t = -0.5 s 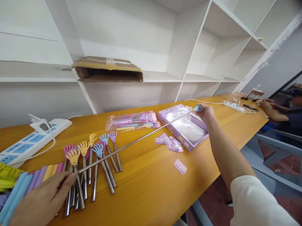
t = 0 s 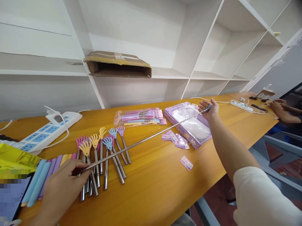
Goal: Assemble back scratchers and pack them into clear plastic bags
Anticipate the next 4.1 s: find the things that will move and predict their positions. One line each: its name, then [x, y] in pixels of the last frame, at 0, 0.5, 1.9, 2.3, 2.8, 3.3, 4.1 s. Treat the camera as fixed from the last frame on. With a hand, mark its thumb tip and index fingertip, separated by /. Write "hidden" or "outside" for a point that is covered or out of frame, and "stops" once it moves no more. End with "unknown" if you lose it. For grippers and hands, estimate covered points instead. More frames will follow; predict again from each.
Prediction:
telescopic back scratcher with blue claw: [144, 140] [149, 139] [144, 150] stops
light blue handle sleeve: [39, 183] [39, 183] [39, 183] [45, 175] [43, 172] [111, 174] [100, 171]
right hand: [211, 99]/[205, 102] [192, 100]/[188, 101] [138, 150]/[138, 155] [139, 150]/[138, 155] [137, 152]/[137, 156] [145, 146]/[138, 156] [145, 146]/[140, 153]

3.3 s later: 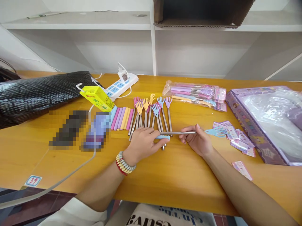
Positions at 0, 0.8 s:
light blue handle sleeve: [159, 137] [152, 131]
left hand: [166, 141]/[157, 139] [159, 134]/[150, 135]

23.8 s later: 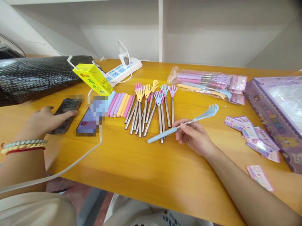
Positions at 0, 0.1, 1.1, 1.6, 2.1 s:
telescopic back scratcher with blue claw: [184, 125] [184, 125] [184, 126] [199, 118] [215, 109]
light blue handle sleeve: [162, 135] [162, 135] [161, 136] [180, 131] [200, 125]
black smartphone: hidden [66, 115] [61, 116] [58, 117] [58, 117]

